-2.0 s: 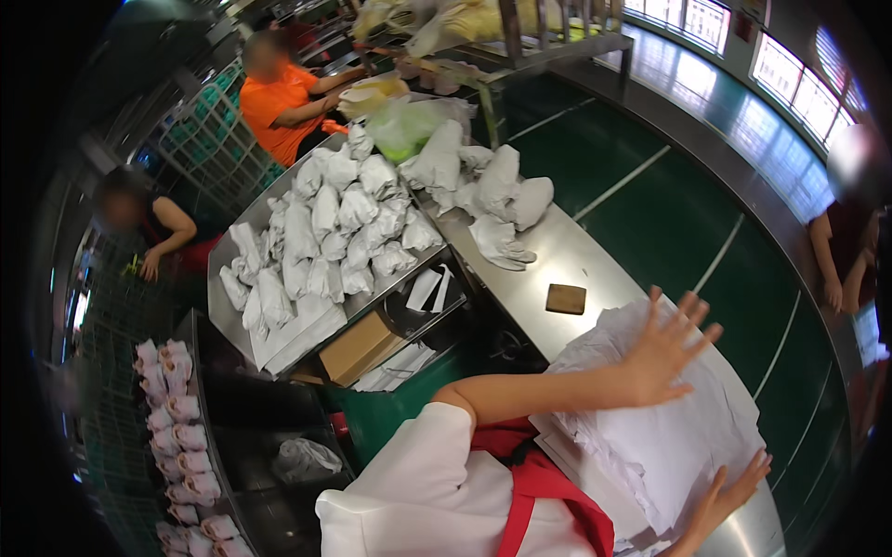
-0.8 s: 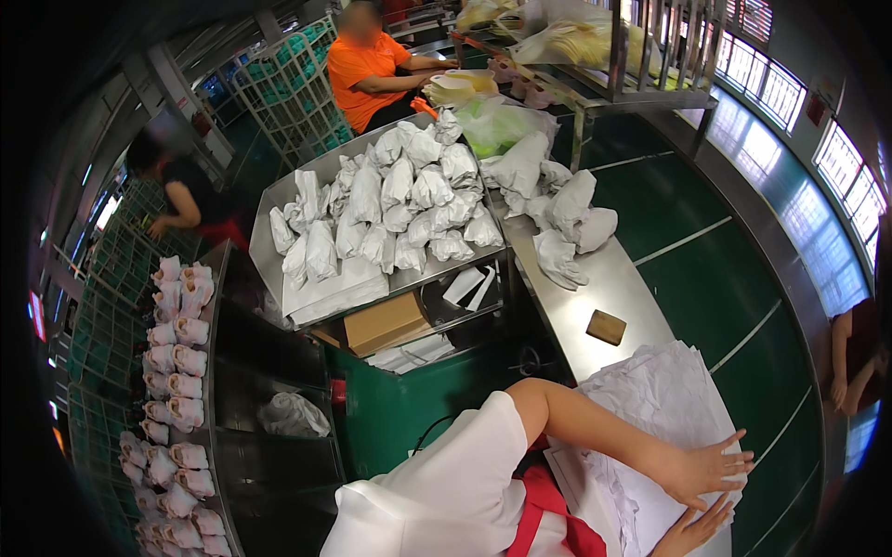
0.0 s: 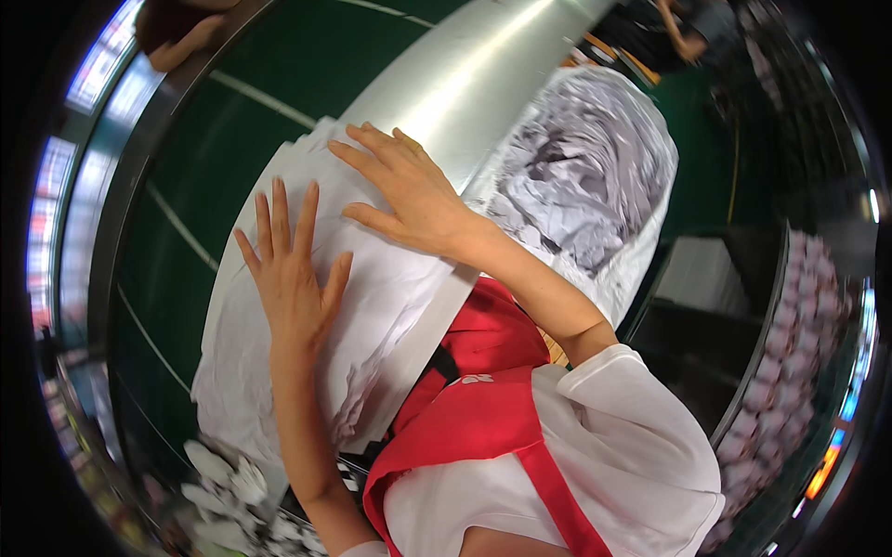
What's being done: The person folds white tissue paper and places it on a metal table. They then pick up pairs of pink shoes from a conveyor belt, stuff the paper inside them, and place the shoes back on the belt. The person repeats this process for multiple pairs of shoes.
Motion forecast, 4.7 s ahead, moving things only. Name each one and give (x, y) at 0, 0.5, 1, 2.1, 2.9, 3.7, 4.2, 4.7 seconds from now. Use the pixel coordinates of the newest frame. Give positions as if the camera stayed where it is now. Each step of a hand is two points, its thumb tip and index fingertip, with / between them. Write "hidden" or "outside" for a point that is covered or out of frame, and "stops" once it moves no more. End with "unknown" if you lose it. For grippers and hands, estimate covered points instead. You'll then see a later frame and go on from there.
white tissue paper sheet: hidden (541, 222) (552, 159) (416, 309) (311, 309) (311, 270) (319, 304) (319, 304)
left hand: (347, 248)/(317, 187) (356, 259)/(330, 204) (350, 259)/(313, 195) (282, 355)/(241, 318) (235, 411)/(239, 416) (313, 343)/(283, 313) (300, 329)/(245, 299) (274, 353)/(226, 341)
right hand: (362, 203)/(352, 147) (572, 217)/(576, 206) (611, 127)/(599, 116) (312, 356)/(302, 303) (321, 193)/(327, 169) (307, 193)/(295, 164) (296, 284)/(264, 223) (326, 264)/(306, 205)

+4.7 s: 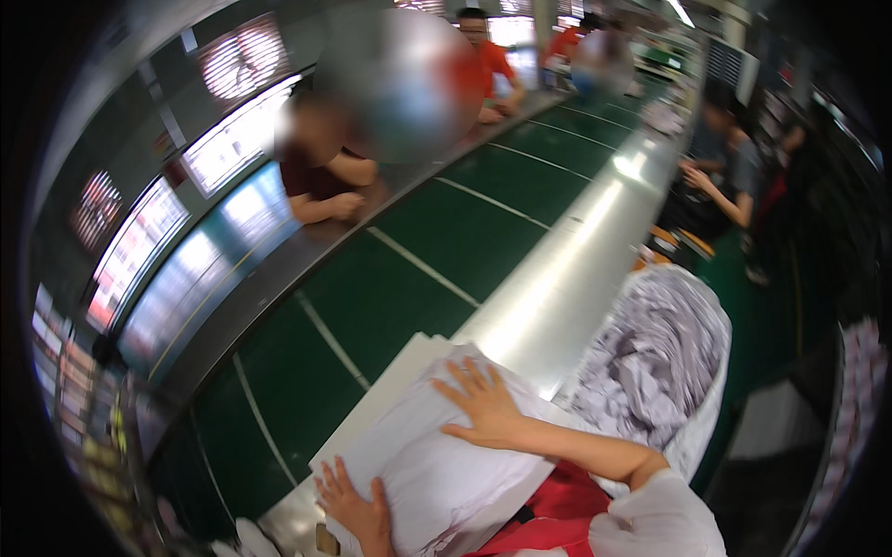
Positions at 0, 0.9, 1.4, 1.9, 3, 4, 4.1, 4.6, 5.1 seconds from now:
white tissue paper sheet: hidden hidden hidden hidden hidden (653, 356) (647, 341) (457, 417) (431, 391)
left hand: (380, 483)/(337, 461) (393, 466)/(347, 452) (390, 463)/(345, 449) (379, 458)/(338, 447) (452, 434)/(438, 393) (466, 436)/(464, 406) (469, 436)/(466, 404) (455, 406)/(460, 386) (391, 426)/(400, 411)
right hand: (446, 427)/(438, 381) (448, 415)/(446, 366) (446, 413)/(445, 364) (457, 405)/(451, 356) (596, 373)/(599, 368) (677, 329)/(664, 334) (688, 305)/(663, 308) (459, 393)/(450, 342) (495, 370)/(480, 346)

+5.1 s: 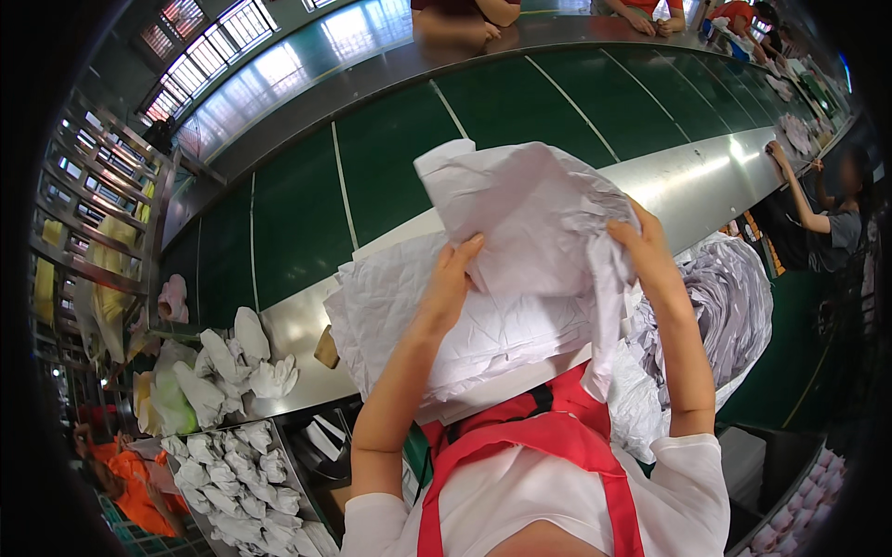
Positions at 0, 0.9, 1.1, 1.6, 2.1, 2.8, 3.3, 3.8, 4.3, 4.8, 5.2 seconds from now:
white tissue paper sheet: (527, 220) (536, 252) (520, 243) (475, 287) (451, 297) (509, 286) (509, 286) (509, 286) (509, 286) (509, 286) hidden
white tissue paper sheet: hidden (649, 330) (631, 324) (670, 325) (670, 325) (670, 325) (658, 333) (714, 301) (518, 242) (563, 217) (514, 251)
left hand: (477, 235)/(485, 228) (489, 250)/(486, 235) (452, 247)/(455, 237) (404, 309)/(394, 289) (374, 346)/(335, 324) (462, 311)/(454, 248) (511, 328)/(516, 274) (517, 324)/(514, 265) (528, 327)/(505, 250) (513, 322)/(489, 282) (464, 308)/(461, 279)
right hand: (607, 225)/(598, 198) (629, 289)/(650, 257) (643, 301)/(643, 288) (590, 299)/(591, 275) (514, 293)/(514, 246) (596, 263)/(608, 230) (661, 343)/(665, 318) (744, 304)/(749, 290) (575, 254)/(555, 237) (600, 215)/(589, 196) (564, 221)/(608, 144)

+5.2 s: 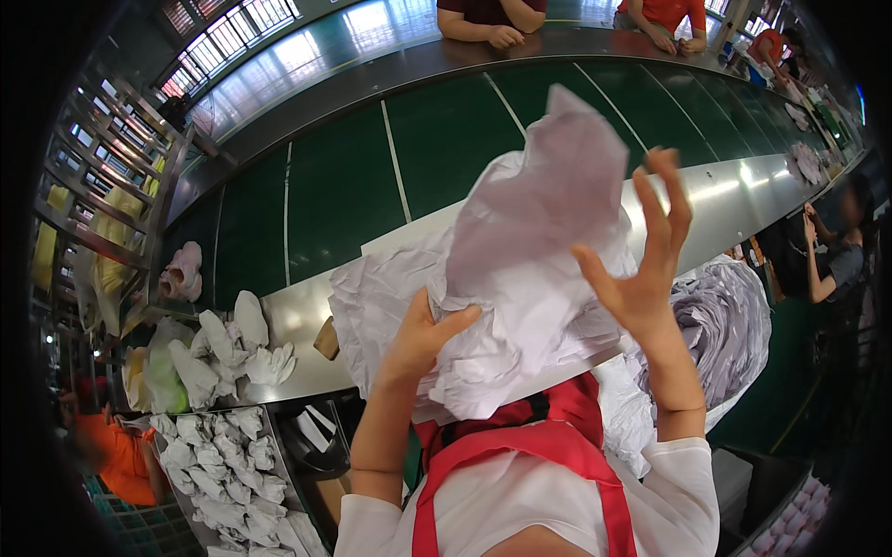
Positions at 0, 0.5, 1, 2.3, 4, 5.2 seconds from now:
white tissue paper sheet: (530, 258) (521, 255) (544, 260) (502, 290) stops
left hand: (476, 310)/(473, 280) (475, 303)/(432, 245) (489, 334)/(487, 304) (459, 323)/(447, 264) unknown
right hand: (584, 233)/(637, 161) (571, 217)/(575, 202) (597, 213)/(600, 202) (536, 289)/(533, 239) (622, 375)/(630, 368) (591, 331)/(607, 332)

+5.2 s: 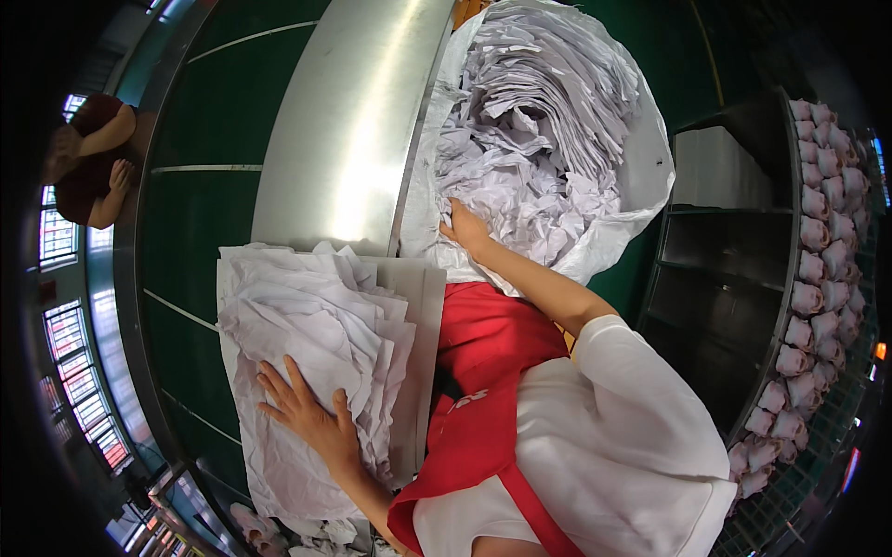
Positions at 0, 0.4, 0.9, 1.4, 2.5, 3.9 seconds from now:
white tissue paper sheet: hidden hidden hidden (488, 192) (541, 91) (278, 343)
right hand: (439, 223)/(454, 202) (571, 185)/(597, 162) (503, 232)/(511, 218) (484, 226)/(487, 198) (568, 62)/(565, 50) (190, 345)/(184, 309)

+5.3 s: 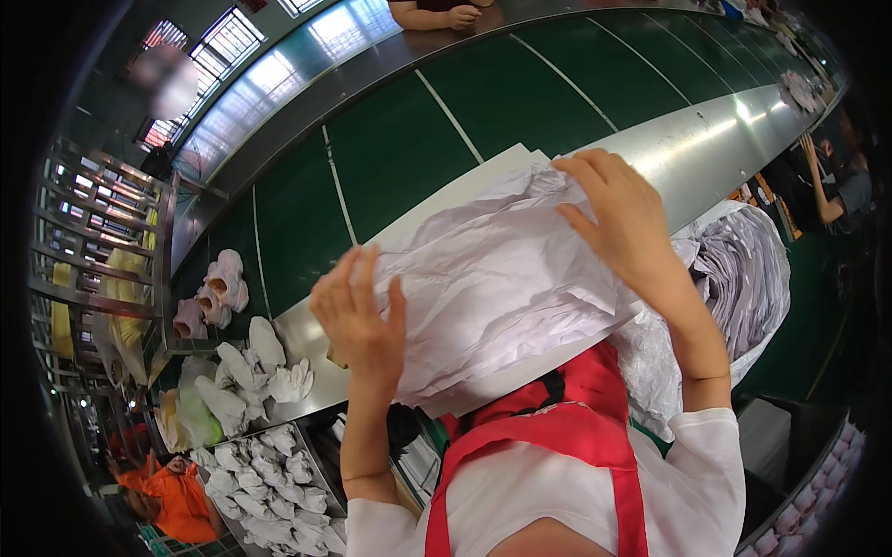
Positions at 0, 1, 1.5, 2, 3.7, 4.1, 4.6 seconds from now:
white tissue paper sheet: hidden (657, 274) (725, 246) (516, 249) (445, 308) (463, 278) (469, 293)
right hand: (566, 207)/(558, 174) (664, 264)/(682, 268) (731, 247)/(734, 230) (543, 247)/(537, 224) (572, 206)/(573, 200) (529, 216)/(531, 197) (526, 284)/(509, 235)

